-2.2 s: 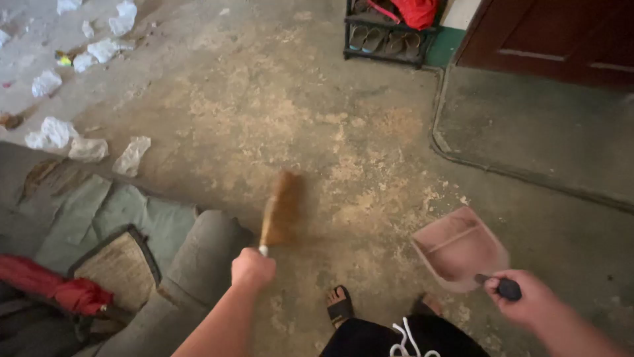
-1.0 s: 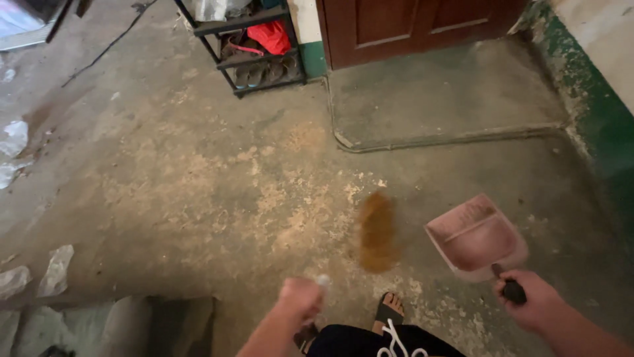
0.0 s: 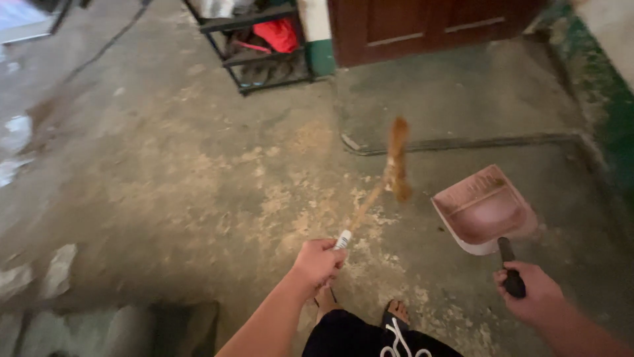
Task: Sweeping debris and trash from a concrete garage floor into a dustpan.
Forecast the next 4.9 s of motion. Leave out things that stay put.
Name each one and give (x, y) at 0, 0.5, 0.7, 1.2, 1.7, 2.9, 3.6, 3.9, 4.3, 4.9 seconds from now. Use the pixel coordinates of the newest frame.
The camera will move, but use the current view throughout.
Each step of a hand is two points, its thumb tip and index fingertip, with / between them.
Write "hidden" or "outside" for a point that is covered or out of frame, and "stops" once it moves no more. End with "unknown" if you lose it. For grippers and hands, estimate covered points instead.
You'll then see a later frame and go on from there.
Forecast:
straw broom with wooden handle: (386, 180) (316, 195) (237, 196) (193, 171) (349, 160) (368, 71) (197, 124) (221, 100) (317, 46) (253, 92)
pink dustpan with black handle: (485, 213) (431, 212) (382, 208) (358, 174) (421, 156) (435, 153) (369, 138) (364, 135) (397, 133) (402, 96)
left hand: (344, 253)/(343, 256) (282, 238)/(280, 247) (219, 232)/(219, 242) (224, 215)/(217, 219) (311, 210)/(311, 214) (344, 129)/(345, 135) (233, 143)/(232, 148) (248, 126)/(247, 132) (313, 89)/(315, 94) (288, 116)/(288, 123)
right hand: (510, 265)/(508, 270) (465, 246)/(466, 251) (425, 234)/(424, 242) (405, 205)/(405, 212) (455, 185)/(456, 191) (471, 179)/(470, 183) (408, 154)/(407, 161) (402, 151)/(402, 157) (432, 140)/(434, 144) (446, 105)/(446, 110)

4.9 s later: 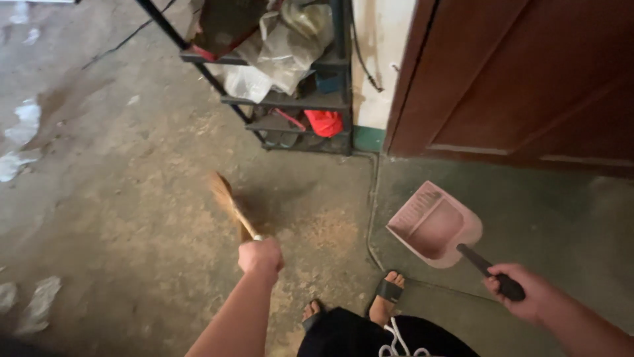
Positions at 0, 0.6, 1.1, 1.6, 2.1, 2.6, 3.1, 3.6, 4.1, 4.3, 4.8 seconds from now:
straw broom with wooden handle: (234, 206) (338, 198) (191, 183) (239, 190) (316, 212) (160, 198) (262, 213) (106, 223) (81, 326) outside (157, 337)
pink dustpan with black handle: (436, 227) (401, 239) (369, 238) (394, 225) (412, 220) (365, 224) (363, 208) (305, 205) (238, 190) (225, 191) (229, 208)
left hand: (272, 248)/(271, 255) (297, 243)/(292, 250) (213, 225)/(215, 229) (246, 233)/(245, 239) (276, 264)/(267, 269) (215, 244)/(209, 248) (222, 264)/(214, 270) (138, 273)/(138, 274) (161, 336)/(160, 345) outside (195, 333)/(196, 339)
right hand: (493, 269)/(491, 278) (460, 267)/(462, 275) (428, 261)/(428, 270) (441, 245)/(443, 250) (447, 263)/(446, 250) (415, 247)/(417, 254) (404, 232)/(405, 239) (350, 204)/(352, 209) (285, 168)/(290, 174) (269, 166)/(275, 171) (261, 174)/(267, 178)

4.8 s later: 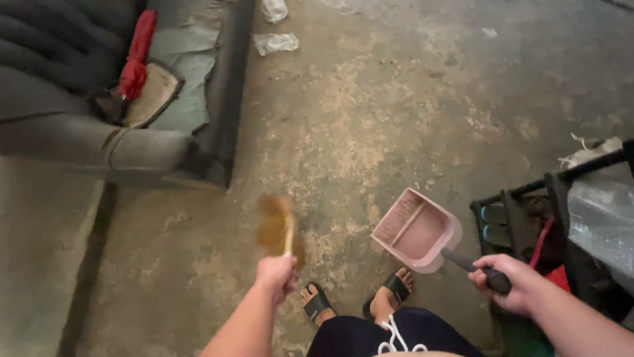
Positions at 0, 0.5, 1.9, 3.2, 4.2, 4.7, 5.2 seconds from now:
straw broom with wooden handle: (284, 228) (267, 167) (273, 117) (219, 201) (184, 286) (215, 181) (168, 202)
pink dustpan with black handle: (418, 233) (392, 216) (377, 140) (296, 161) (227, 178) (281, 152) (273, 158)
left hand: (296, 261)/(292, 266) (257, 257)/(254, 246) (273, 191)/(277, 188) (231, 250)/(235, 251) (215, 318)/(219, 320) (216, 251)/(215, 243) (154, 294)/(155, 280)
right hand: (478, 264)/(476, 273) (428, 224)/(431, 227) (392, 143)/(395, 142) (330, 148)/(334, 149) (272, 131)/(278, 140) (304, 133)/(308, 137) (297, 143)/(302, 145)

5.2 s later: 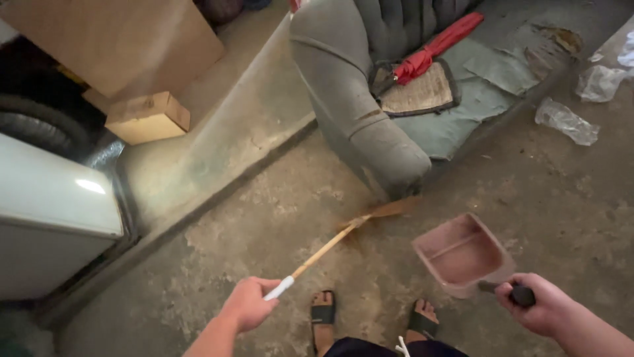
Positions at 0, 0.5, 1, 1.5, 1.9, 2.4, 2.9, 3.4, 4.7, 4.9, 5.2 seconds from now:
straw broom with wooden handle: (352, 226) (253, 175) (211, 175) (312, 237) (299, 205) (214, 170) (288, 221) (298, 211) (482, 289) (474, 337) (397, 286)
pink dustpan with black handle: (465, 257) (388, 243) (324, 246) (385, 297) (387, 293) (357, 260) (375, 286) (379, 289) outside outside outside
left hand: (274, 301)/(282, 282) (172, 259)/(174, 240) (206, 202)/(200, 207) (243, 249)/(251, 245) (201, 233)/(218, 223) (162, 207)/(163, 213) (234, 233)/(230, 235) (158, 219)/(165, 219) (362, 264)/(374, 264) (364, 263)/(378, 267) (362, 241)/(357, 235)
right hand: (510, 280)/(511, 286) (448, 273)/(441, 280) (388, 327)/(382, 341) outside (408, 350)/outside (392, 338)/(387, 349) (395, 350)/outside (402, 342)/(401, 349) outside outside outside

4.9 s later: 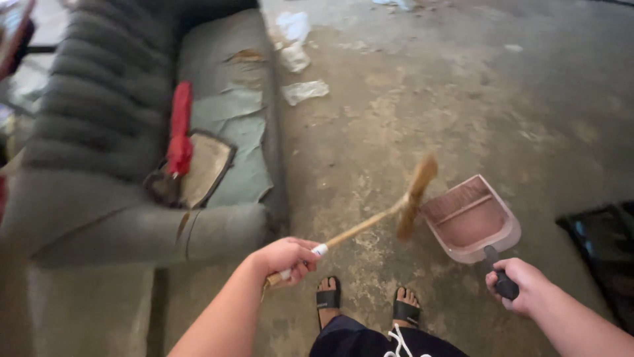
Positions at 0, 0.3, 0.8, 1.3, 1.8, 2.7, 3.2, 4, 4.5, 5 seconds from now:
straw broom with wooden handle: (401, 205) (349, 241) (351, 152) (504, 345) (471, 274) (489, 273) (401, 141) outside (554, 278) (528, 225)
pink dustpan with black handle: (473, 222) (464, 269) (469, 315) outside outside outside (521, 355) outside outside outside
left hand: (316, 257)/(326, 248) (302, 250)/(294, 252) (324, 220)/(321, 209) (404, 311)/(398, 314) (413, 274)/(404, 278) (419, 264)/(413, 263) (393, 185)/(378, 187) (517, 314)/(521, 316) (497, 274)/(491, 277) (507, 264)/(501, 267)
right hand: (496, 266)/(496, 271) (484, 316)/(482, 322) outside outside outside outside outside outside outside outside

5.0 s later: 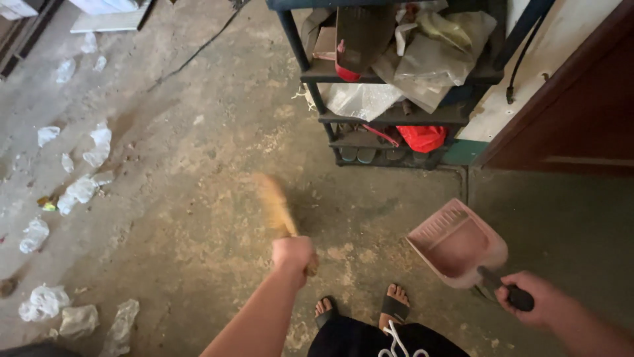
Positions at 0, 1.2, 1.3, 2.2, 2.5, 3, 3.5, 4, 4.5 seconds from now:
straw broom with wooden handle: (280, 210) (173, 218) (159, 217) (114, 212) (63, 240) outside outside (33, 348) outside
pink dustpan with black handle: (459, 246) (363, 228) (340, 228) (254, 199) (222, 185) (160, 228) (137, 265) (153, 234) (123, 313)
left hand: (304, 241)/(305, 246) (208, 254)/(207, 259) (201, 255)/(199, 262) (135, 257)/(137, 262) (115, 272)/(112, 279) (183, 343)/(195, 342) outside outside outside
right hand: (503, 279)/(506, 287) (429, 250)/(426, 263) (405, 246)/(402, 259) (294, 187)/(298, 196) (254, 166)/(258, 169) (188, 187)/(194, 187) (170, 217)/(175, 217) (176, 208)/(177, 207) (122, 255)/(129, 252)

